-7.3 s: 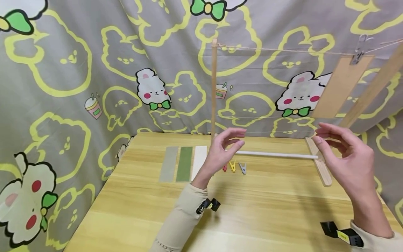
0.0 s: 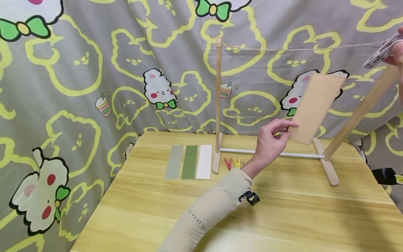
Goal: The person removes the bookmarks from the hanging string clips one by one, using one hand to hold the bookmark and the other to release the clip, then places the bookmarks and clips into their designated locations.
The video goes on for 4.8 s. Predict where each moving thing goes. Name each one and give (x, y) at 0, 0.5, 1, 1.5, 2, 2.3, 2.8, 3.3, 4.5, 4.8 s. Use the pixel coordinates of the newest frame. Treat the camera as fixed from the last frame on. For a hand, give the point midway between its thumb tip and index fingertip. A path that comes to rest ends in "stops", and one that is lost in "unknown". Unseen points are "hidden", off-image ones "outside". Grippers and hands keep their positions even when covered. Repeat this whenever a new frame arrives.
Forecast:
tan paper bookmark: (315, 109) (301, 119) (289, 123) (277, 126) (264, 128) (259, 132) (245, 136) (232, 132) (189, 125) (178, 123)
gray clothespin: hidden hidden (364, 79) (353, 92) (337, 103) (327, 111) (318, 121) (309, 128) (296, 135) (293, 135)
left hand: (297, 130) (284, 139) (275, 144) (266, 146) (254, 149) (249, 152) (236, 156) (224, 152) (185, 146) (174, 144)

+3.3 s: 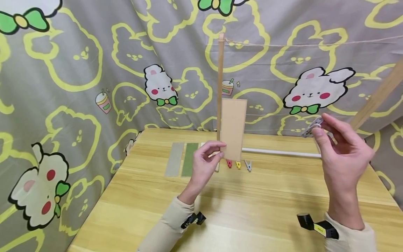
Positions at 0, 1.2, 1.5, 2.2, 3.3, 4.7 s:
tan paper bookmark: (233, 130) (190, 122) (179, 120) (168, 121) (162, 135) (159, 152)
gray clothespin: (313, 127) (299, 133) (296, 134) (287, 136) (281, 144) (269, 155)
left hand: (225, 150) (185, 143) (174, 141) (163, 140) (156, 150) (149, 163)
right hand: (324, 124) (306, 131) (303, 131) (294, 133) (284, 139) (271, 150)

